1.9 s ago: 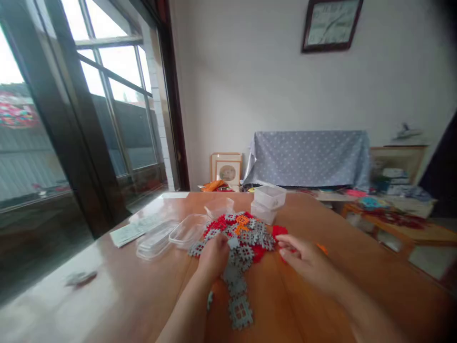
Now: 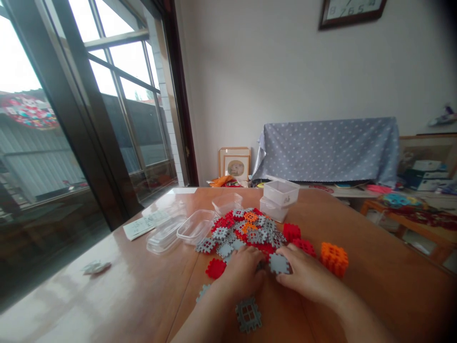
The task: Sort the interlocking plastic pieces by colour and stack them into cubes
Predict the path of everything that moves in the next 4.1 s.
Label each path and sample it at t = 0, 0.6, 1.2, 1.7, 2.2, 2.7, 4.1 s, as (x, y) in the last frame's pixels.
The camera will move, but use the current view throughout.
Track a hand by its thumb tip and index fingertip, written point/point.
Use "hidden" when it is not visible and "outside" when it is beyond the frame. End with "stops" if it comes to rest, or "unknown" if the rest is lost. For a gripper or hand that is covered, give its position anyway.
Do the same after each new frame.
grey solid square tile: (279, 264) (269, 274) (266, 271) (267, 272) hidden hidden (265, 274)
left hand: (262, 273)/(266, 266) (235, 261)/(241, 257) (225, 239)/(229, 236) (232, 240)/(234, 239) (225, 237)/(227, 239) (236, 268)/(240, 266) (241, 259)/(238, 249)
right hand: (282, 278)/(277, 262) (276, 283)/(267, 265) (271, 278)/(264, 262) (273, 279)/(267, 265) (257, 288)/(244, 275) (252, 288)/(247, 285) (268, 279)/(267, 273)

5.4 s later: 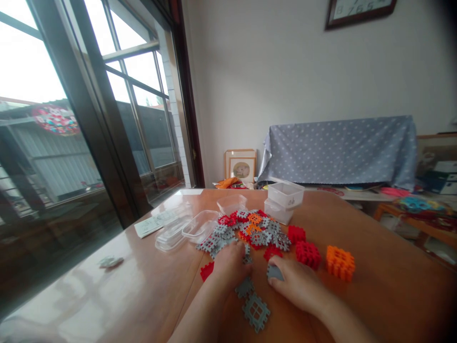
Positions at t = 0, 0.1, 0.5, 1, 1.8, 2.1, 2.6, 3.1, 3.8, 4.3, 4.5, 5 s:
grey window tile: (246, 252) (244, 252) (245, 251) (253, 260) (254, 264) stops
grey window tile: hidden hidden hidden hidden (244, 247) (243, 248) (244, 244) (250, 242) (258, 239) (258, 251) (262, 248) (260, 255)
left hand: (248, 268)/(242, 259) (247, 267)/(242, 258) (243, 246)/(241, 255) (254, 247)/(249, 256) (238, 246)/(239, 245) (240, 256)/(242, 247) (243, 252)/(244, 249) (241, 240)/(241, 248) (257, 254)/(254, 237) (252, 251)/(251, 244) (249, 262)/(249, 248) (243, 267)/(249, 250)
right hand: (272, 280)/(271, 271) (273, 279)/(270, 270) (271, 278)/(270, 272) (265, 265)/(257, 248) (257, 277)/(263, 266) (256, 276)/(264, 270) (254, 277)/(263, 270) (257, 264)/(263, 268) (269, 245)/(268, 236) (262, 262)/(259, 241) (266, 258)/(264, 239) (264, 263)/(261, 245)

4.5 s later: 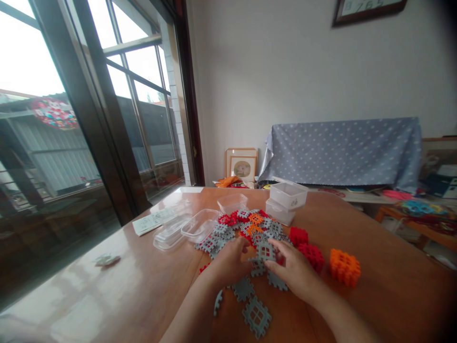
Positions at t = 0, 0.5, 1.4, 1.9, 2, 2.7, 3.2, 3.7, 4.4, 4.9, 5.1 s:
grey window tile: (256, 316) (256, 316) (256, 316) (256, 316) (256, 316) (257, 318) (262, 283) (262, 252) (256, 258) stops
grey window tile: (265, 251) (263, 257) (255, 261) (255, 261) (254, 261) (255, 263) (255, 263) (255, 263) hidden hidden hidden
left hand: (251, 265)/(252, 249) (245, 270)/(251, 252) (242, 267)/(246, 257) (244, 267)/(246, 257) (244, 267)/(246, 258) (239, 253)/(242, 248) (246, 247)/(248, 247) (259, 255)/(257, 250) (249, 249)/(249, 246) (241, 256)/(246, 254) (242, 260)/(247, 254)
right hand: (270, 261)/(267, 241) (267, 266)/(264, 247) (263, 270)/(258, 257) (267, 272)/(258, 249) (269, 273)/(259, 248) outside/(255, 312) (268, 279)/(268, 291) (269, 259)/(264, 246) (265, 265)/(262, 248) (265, 269)/(260, 252) (266, 270)/(258, 254)

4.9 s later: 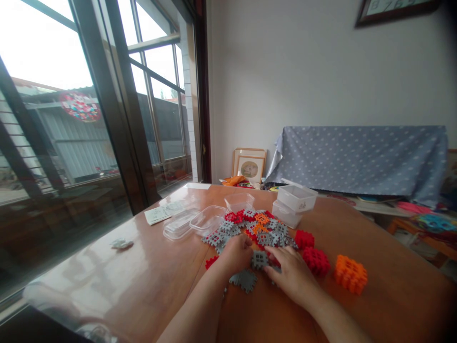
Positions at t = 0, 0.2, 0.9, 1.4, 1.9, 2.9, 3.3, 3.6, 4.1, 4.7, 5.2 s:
grey window tile: hidden hidden hidden hidden hidden hidden hidden (269, 236) (270, 225) (272, 240) (265, 247)
left hand: (246, 252)/(251, 251) (247, 256)/(252, 251) (242, 241)/(247, 238) (242, 236)/(244, 235) (256, 250)/(260, 250) (235, 225)/(234, 225) (246, 238)/(251, 231) (267, 246)/(268, 237) (268, 228)/(267, 230) (273, 241)/(264, 243) (264, 244)/(260, 240)
right hand: (269, 267)/(265, 250) (270, 267)/(263, 252) (277, 258)/(270, 247) (251, 290)/(243, 276) (289, 261)/(285, 263) (280, 260)/(278, 265) (281, 259)/(278, 262) (280, 256)/(280, 262) (284, 250)/(280, 246) (270, 254)/(275, 234) (272, 259)/(270, 235)

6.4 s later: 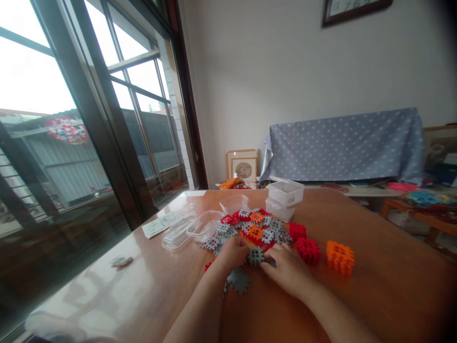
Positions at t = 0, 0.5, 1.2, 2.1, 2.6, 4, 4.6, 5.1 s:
grey window tile: hidden hidden hidden hidden (254, 226) (260, 243) (254, 249) (255, 254)
left hand: (248, 253)/(247, 256) (249, 253)/(248, 257) (226, 239)/(231, 235) (232, 230)/(234, 222) (250, 233)/(248, 227) unknown
right hand: (264, 264)/(267, 263) (268, 265)/(268, 264) (270, 255)/(267, 254) (268, 253)/(265, 252) (267, 243)/(263, 239) (264, 252)/(264, 235) (263, 256)/(262, 244) (261, 261)/(263, 258)

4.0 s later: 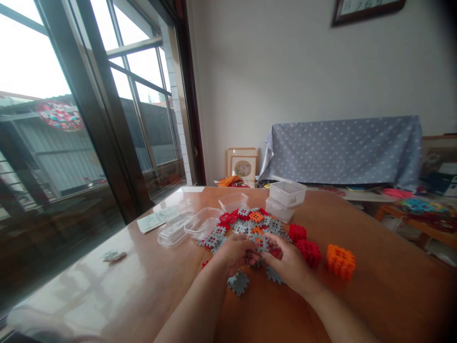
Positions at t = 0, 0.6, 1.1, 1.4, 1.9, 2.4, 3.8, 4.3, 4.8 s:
grey window tile: (261, 244) (255, 250) (255, 254) (255, 254) (255, 254) (255, 254) (255, 254) (255, 254) hidden
right hand: (265, 253)/(264, 235) (263, 256)/(261, 244) (261, 262)/(262, 259) (260, 260)/(262, 257) (265, 249)/(263, 250) (266, 249)/(264, 247) (268, 243)/(263, 241) (267, 244)/(264, 239) (261, 252)/(267, 236)

